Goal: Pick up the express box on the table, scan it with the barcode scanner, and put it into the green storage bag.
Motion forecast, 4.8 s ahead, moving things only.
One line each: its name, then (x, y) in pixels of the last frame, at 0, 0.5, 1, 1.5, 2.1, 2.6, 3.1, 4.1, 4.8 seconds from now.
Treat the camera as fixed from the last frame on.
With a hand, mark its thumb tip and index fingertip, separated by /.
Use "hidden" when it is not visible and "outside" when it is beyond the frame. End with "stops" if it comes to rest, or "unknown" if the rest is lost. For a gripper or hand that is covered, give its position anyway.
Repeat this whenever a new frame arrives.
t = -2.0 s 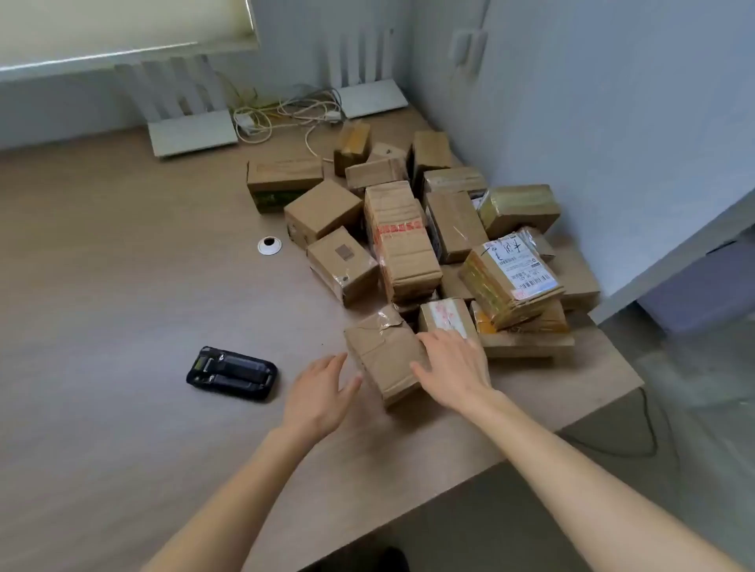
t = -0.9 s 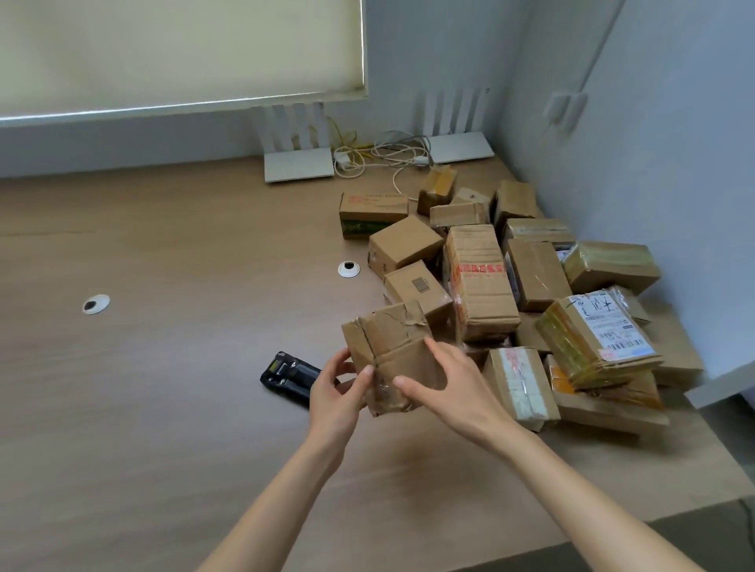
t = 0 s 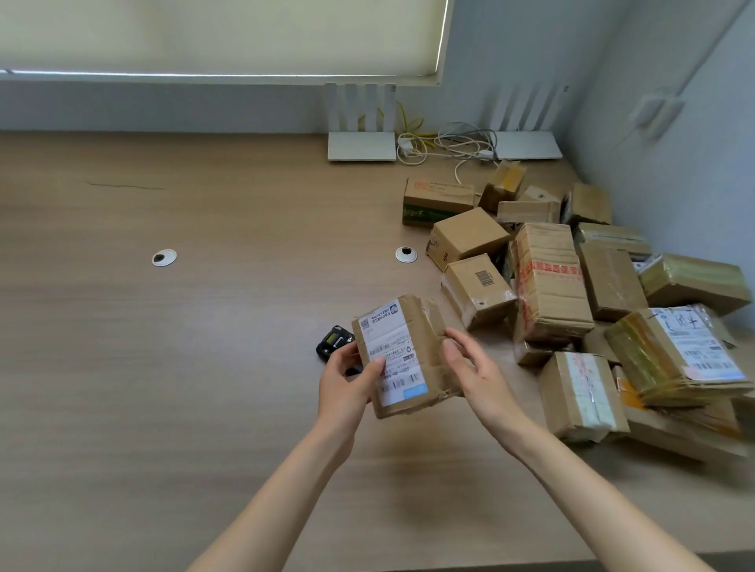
small cardboard box with blue-and-white label: (403, 355) (374, 382) (303, 382) (269, 387) (258, 358) (146, 283) outside outside hidden
black handheld barcode scanner: (335, 344) (335, 344) (365, 359) (360, 358) (354, 331) (310, 259) (137, 267) outside outside
left hand: (381, 358)/(367, 342) (336, 366)/(317, 334) (258, 367)/(246, 348) (220, 369)/(210, 353) (196, 345)/(184, 326) outside unknown
right hand: (438, 348)/(441, 328) (388, 360)/(384, 342) (357, 352)/(362, 341) (326, 376)/(350, 331) (317, 355)/(335, 317) (210, 318)/(260, 220) outside unknown

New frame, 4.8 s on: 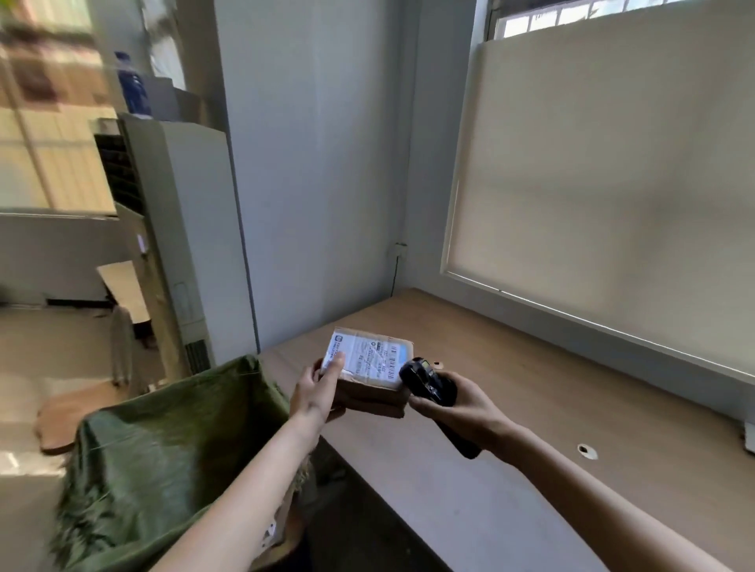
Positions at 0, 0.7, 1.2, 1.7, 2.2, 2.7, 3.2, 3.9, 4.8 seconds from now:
small cardboard box with blue-and-white label: (369, 370) (201, 417) (186, 481) (204, 501) (204, 501) hidden hidden hidden hidden
black handheld barcode scanner: (434, 392) (236, 381) (209, 437) (236, 424) (340, 356) (583, 398) outside outside outside
left hand: (341, 354)/(333, 363) (178, 408)/(152, 408) (153, 464)/(138, 468) (153, 455)/(146, 457) (277, 350)/(274, 343) (496, 370)/(490, 356) outside outside outside
right hand: (410, 405)/(422, 383) (220, 393)/(235, 379) (189, 448)/(212, 433) (222, 435)/(243, 417) (327, 371)/(344, 358) (562, 411)/(591, 402) outside outside outside

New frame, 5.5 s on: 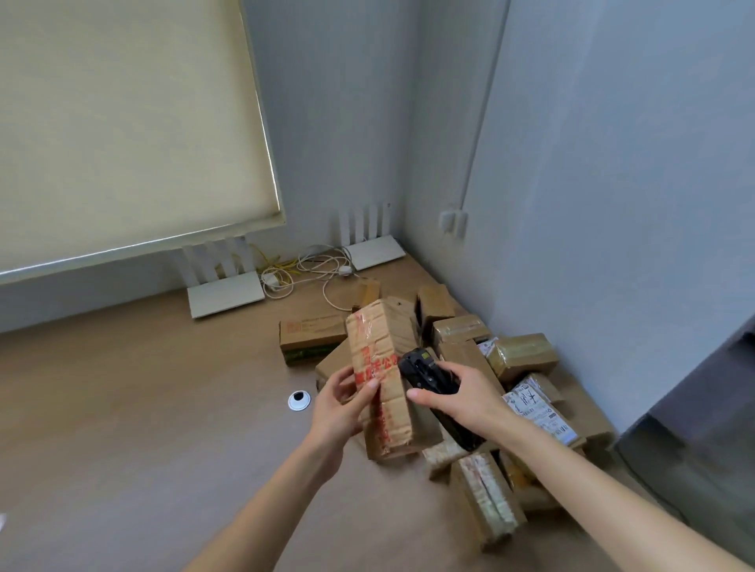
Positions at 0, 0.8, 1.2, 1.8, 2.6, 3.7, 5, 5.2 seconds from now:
black handheld barcode scanner: (434, 384) (302, 457) (313, 451) (283, 493) (261, 525) outside hidden hidden
long cardboard box with red-printed tape: (389, 377) (207, 443) (216, 436) (161, 459) outside outside hidden hidden
left hand: (379, 382)/(363, 367) (180, 491)/(158, 408) (176, 487)/(180, 419) (88, 564)/(112, 450) outside outside unknown
right hand: (407, 392)/(420, 374) (230, 511)/(300, 392) (242, 498)/(308, 384) (185, 550)/(273, 413) outside/(272, 432) outside unknown

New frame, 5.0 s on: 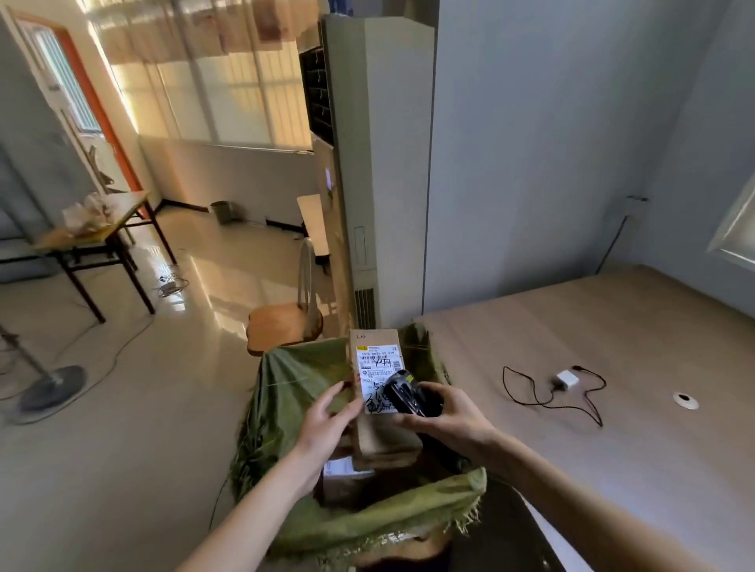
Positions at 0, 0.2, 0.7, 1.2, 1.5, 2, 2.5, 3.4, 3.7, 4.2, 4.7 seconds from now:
black handheld barcode scanner: (414, 397) (403, 407) (418, 418) (499, 357) outside hidden hidden hidden hidden hidden hidden
long cardboard box with red-printed tape: (381, 396) (376, 416) (394, 459) stops
left hand: (363, 400)/(347, 381) (365, 411)/(351, 396) (373, 421)/(366, 417) (442, 338)/(436, 323) (676, 358)/(654, 313) unknown
right hand: (391, 423)/(409, 387) (385, 425)/(402, 400) (399, 427)/(422, 403) (476, 374)/(500, 347) (750, 444)/outside unknown

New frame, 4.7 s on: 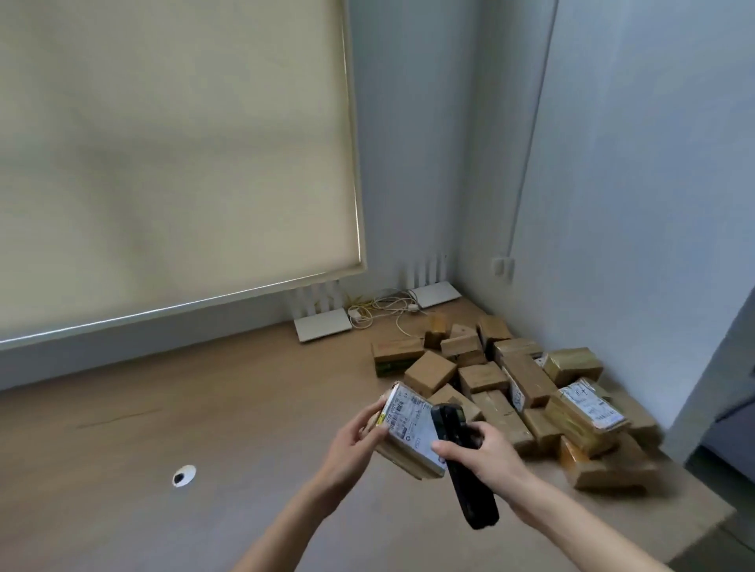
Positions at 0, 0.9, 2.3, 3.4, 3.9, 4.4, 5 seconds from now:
black handheld barcode scanner: (464, 463) (273, 482) outside hidden hidden hidden hidden
small cardboard box with white tape strip: (408, 430) (195, 496) outside hidden hidden hidden hidden
left hand: (390, 421)/(391, 399) (151, 490)/(165, 453) unknown
right hand: (429, 445)/(456, 424) (264, 529)/(276, 459) unknown

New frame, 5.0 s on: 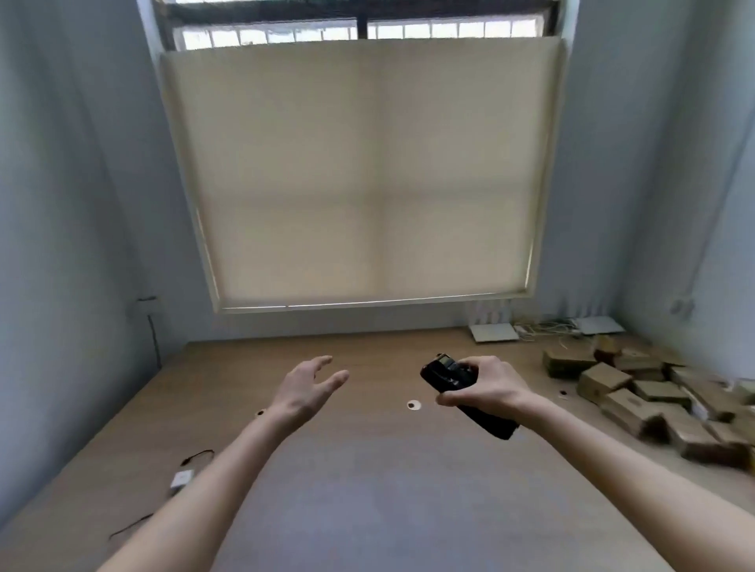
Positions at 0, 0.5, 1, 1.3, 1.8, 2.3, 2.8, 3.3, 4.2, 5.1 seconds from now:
black handheld barcode scanner: (458, 383) outside outside outside outside outside outside (718, 329) (695, 323) (657, 324)
yellow-taped box with handwritten label: hidden outside outside outside outside outside outside (640, 305) (619, 295) (599, 311)
left hand: (346, 373)/(332, 360) (672, 369)/(643, 359) outside outside outside outside/(754, 419) (753, 360)/(740, 357) (625, 293)/(622, 289) (613, 279)/(594, 278) (596, 313)/(564, 312)
right hand: (438, 403)/(448, 384) outside outside outside outside outside outside (708, 337)/(705, 317) (702, 339)/(696, 314) (647, 329)/(629, 307)

